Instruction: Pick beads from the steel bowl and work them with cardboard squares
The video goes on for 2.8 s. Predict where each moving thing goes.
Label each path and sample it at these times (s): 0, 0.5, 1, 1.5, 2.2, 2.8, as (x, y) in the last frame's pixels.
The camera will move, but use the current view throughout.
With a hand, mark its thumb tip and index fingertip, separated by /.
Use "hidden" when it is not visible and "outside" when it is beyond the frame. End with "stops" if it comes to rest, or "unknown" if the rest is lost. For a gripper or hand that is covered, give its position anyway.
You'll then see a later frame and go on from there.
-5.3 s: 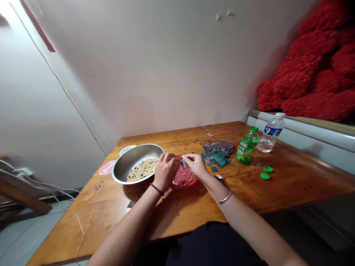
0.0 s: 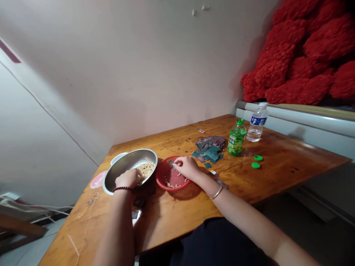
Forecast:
left hand: (146, 178)/(142, 177) (143, 181)/(143, 178) (157, 159)/(157, 159) (168, 163)/(170, 161) (171, 166)/(174, 158) (172, 165)/(170, 156)

